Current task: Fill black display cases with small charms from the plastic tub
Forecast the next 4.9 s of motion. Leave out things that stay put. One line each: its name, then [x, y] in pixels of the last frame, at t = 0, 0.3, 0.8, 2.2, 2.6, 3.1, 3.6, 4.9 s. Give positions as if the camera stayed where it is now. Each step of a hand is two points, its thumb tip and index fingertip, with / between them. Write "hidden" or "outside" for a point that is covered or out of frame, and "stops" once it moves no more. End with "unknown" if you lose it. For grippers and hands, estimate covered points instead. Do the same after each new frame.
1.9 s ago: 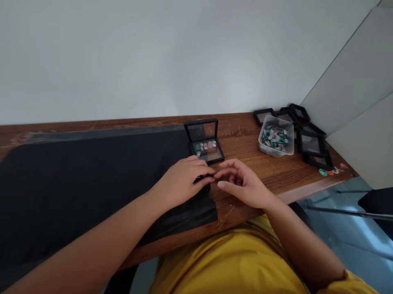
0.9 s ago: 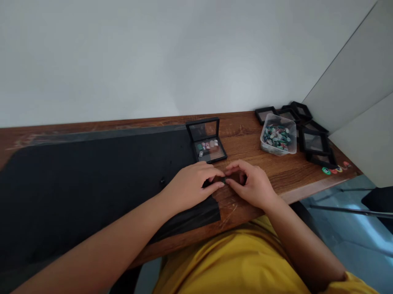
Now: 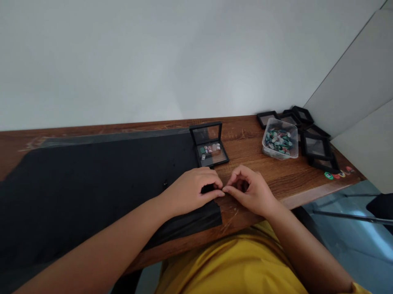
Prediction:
dark green oval charm: [223, 189] [223, 189] [224, 189] [223, 197] [224, 197] [226, 195] [221, 183] [221, 180]
left hand: [225, 190]/[220, 192] [226, 190]/[219, 193] [226, 192]/[223, 193] [232, 207]/[221, 205] [231, 208]/[222, 205] [231, 207]/[223, 203] [228, 189]/[221, 187] [221, 179]/[228, 178]
right hand: [224, 188]/[231, 186] [224, 187]/[230, 187] [223, 188]/[229, 188] [222, 199]/[227, 194] [222, 199]/[227, 195] [228, 189]/[229, 186] [232, 195]/[222, 186] [224, 205]/[219, 185]

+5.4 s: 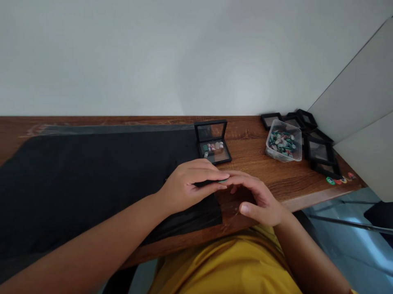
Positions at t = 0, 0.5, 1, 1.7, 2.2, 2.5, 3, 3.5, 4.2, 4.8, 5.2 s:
dark green oval charm: [223, 182] [223, 183] [222, 184] [226, 186] [227, 187] [228, 187] [220, 173] [212, 155] stops
left hand: [226, 185]/[232, 180] [225, 182]/[231, 182] [226, 184]/[229, 181] [224, 187]/[235, 182] [227, 192]/[235, 183] [229, 191]/[234, 183] [223, 179]/[224, 170] [216, 155]/[211, 152] [213, 155]/[209, 153] [198, 160]/[202, 160] [200, 157]/[204, 158]
right hand: [235, 214]/[221, 187] [247, 211]/[219, 189] [267, 190]/[222, 188] [262, 186]/[226, 191] [259, 196]/[229, 199] [253, 202]/[229, 198] [244, 191]/[223, 187] [238, 183]/[223, 183] [232, 187]/[221, 183] [231, 189]/[222, 184] [229, 190]/[221, 184]

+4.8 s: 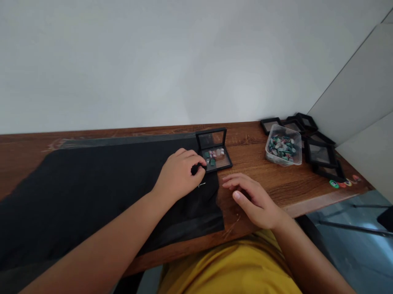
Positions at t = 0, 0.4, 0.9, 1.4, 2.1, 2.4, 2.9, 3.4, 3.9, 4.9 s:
pale pink glittery charm: [208, 161] [207, 161] [207, 162] [207, 162] hidden hidden hidden hidden hidden [234, 172]
left hand: [200, 166]/[204, 167] [202, 164]/[206, 164] [204, 164]/[207, 164] [205, 164]/[206, 164] [206, 162]/[205, 166] [208, 158]/[209, 148] [218, 154]/[217, 148] [217, 156]/[217, 151] [216, 156]/[215, 152] [230, 173]/[229, 152]
right hand: [231, 194]/[223, 189] [230, 195]/[222, 189] [229, 196]/[221, 190] [229, 196]/[221, 190] [227, 198]/[221, 190] [226, 198]/[221, 191] [225, 198]/[221, 183] [225, 199]/[221, 187] [224, 199]/[220, 189] [239, 182]/[236, 174]

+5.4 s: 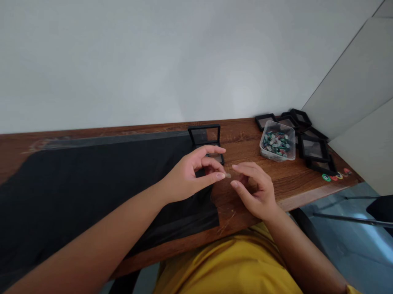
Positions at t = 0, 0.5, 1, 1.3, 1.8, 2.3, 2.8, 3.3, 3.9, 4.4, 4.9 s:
pale pink glittery charm: [228, 176] [227, 179] [231, 184] [230, 183] [231, 183] [229, 182] [194, 157] [200, 161] stops
left hand: [225, 175]/[225, 152] [227, 180]/[228, 164] [230, 183]/[232, 175] [235, 187]/[235, 180] [234, 187]/[234, 180] [231, 182]/[233, 179] [195, 162]/[194, 155] [201, 165]/[200, 159] stops
right hand: [232, 182]/[229, 170] [225, 186]/[226, 187] [228, 187]/[230, 194] [230, 184]/[232, 191] [231, 182]/[234, 190] [230, 184]/[230, 187] [227, 183]/[227, 185] [225, 185]/[226, 191] [223, 188]/[224, 193] stops

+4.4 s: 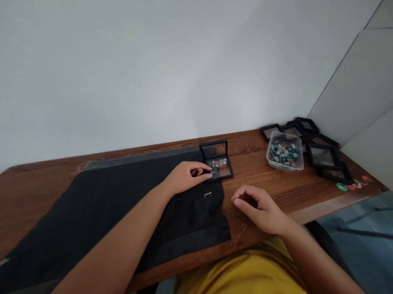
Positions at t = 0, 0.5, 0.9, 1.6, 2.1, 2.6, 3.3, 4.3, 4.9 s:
left hand: [212, 175]/[211, 171] [212, 174]/[211, 172] [211, 175]/[208, 174] [203, 167]/[204, 167] [208, 172]/[203, 170] [204, 168]/[204, 169] [210, 172]/[206, 170] [210, 171]/[209, 170] [208, 177]/[204, 176]

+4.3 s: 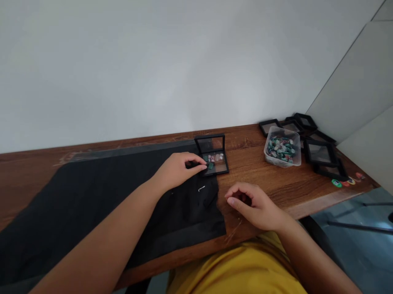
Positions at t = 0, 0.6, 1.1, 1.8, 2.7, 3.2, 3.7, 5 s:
left hand: [206, 166]/[205, 165] [203, 171]/[199, 171] [196, 173]/[201, 167] [204, 163]/[203, 160] [206, 165]/[206, 164] [206, 165]/[208, 165] [209, 167]/[211, 163] [210, 167]/[212, 164]

